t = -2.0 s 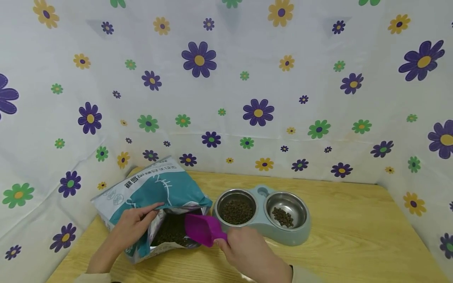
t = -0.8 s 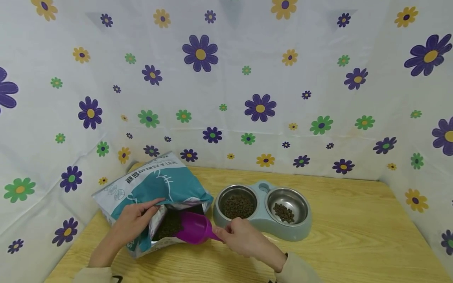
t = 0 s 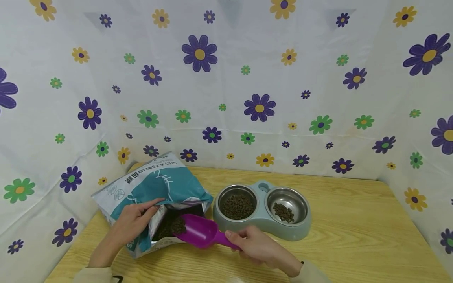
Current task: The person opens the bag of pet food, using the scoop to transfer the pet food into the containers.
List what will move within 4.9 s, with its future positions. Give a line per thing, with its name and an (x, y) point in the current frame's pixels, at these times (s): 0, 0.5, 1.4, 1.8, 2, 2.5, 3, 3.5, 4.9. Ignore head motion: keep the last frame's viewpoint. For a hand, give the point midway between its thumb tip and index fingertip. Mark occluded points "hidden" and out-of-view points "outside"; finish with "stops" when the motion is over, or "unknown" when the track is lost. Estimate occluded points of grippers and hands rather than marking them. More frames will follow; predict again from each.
purple plastic scoop: (201, 232) (203, 228) (208, 214) (224, 208) (242, 206) (295, 203) (303, 202) (308, 203) (311, 204)
right hand: (223, 236) (229, 236) (236, 228) (251, 224) (268, 223) (311, 218) (319, 214) (318, 217) (318, 224)

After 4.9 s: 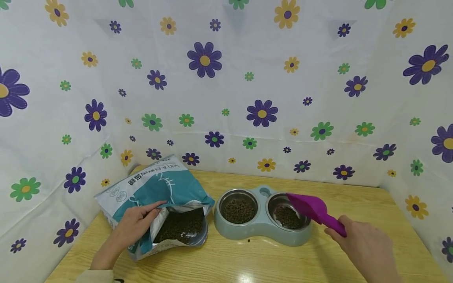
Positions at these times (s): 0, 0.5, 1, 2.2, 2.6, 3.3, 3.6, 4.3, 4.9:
purple plastic scoop: (312, 209) (312, 208) (310, 202) (237, 231) (213, 234) (199, 232) (195, 231) (197, 232) (201, 235)
right hand: (319, 229) (320, 230) (320, 224) (262, 243) (235, 242) (215, 233) (211, 231) (214, 237) (220, 243)

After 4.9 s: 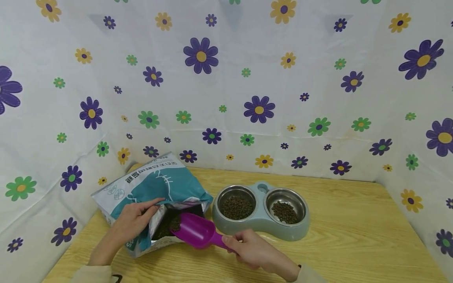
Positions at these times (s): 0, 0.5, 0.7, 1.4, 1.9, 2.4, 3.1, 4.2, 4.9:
purple plastic scoop: (199, 232) (199, 228) (197, 228) (200, 218) (215, 213) (255, 209) (298, 204) (304, 205) (303, 205)
right hand: (219, 239) (222, 238) (223, 237) (227, 233) (240, 229) (274, 226) (309, 223) stops

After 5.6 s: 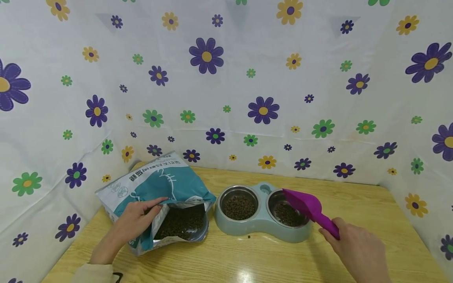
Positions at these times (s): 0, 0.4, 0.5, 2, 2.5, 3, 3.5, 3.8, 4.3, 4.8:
purple plastic scoop: (307, 207) (313, 196) (315, 191) (201, 231) (196, 228) (199, 230) (202, 226) (211, 225) (245, 214) (302, 207)
right hand: (314, 228) (322, 219) (322, 219) (219, 229) (211, 227) (220, 235) (231, 236) (240, 236) (272, 229) (321, 219)

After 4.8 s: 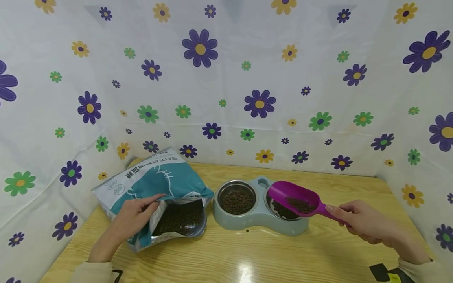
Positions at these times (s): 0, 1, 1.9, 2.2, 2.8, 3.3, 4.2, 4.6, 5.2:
purple plastic scoop: (299, 200) (309, 201) (306, 200) (307, 200) (312, 199) (270, 210) (212, 224) (200, 219) (196, 222)
right hand: (318, 212) (321, 211) (312, 215) (313, 215) (319, 215) (289, 223) (223, 237) (205, 234) (212, 231)

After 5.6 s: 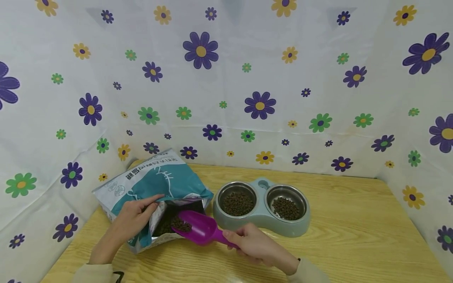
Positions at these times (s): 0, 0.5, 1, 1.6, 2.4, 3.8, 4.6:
purple plastic scoop: (200, 228) (199, 226) (198, 222) (225, 217) (272, 212) (306, 201) (306, 201)
right hand: (219, 235) (225, 236) (227, 235) (250, 231) (290, 228) (317, 214) (315, 214)

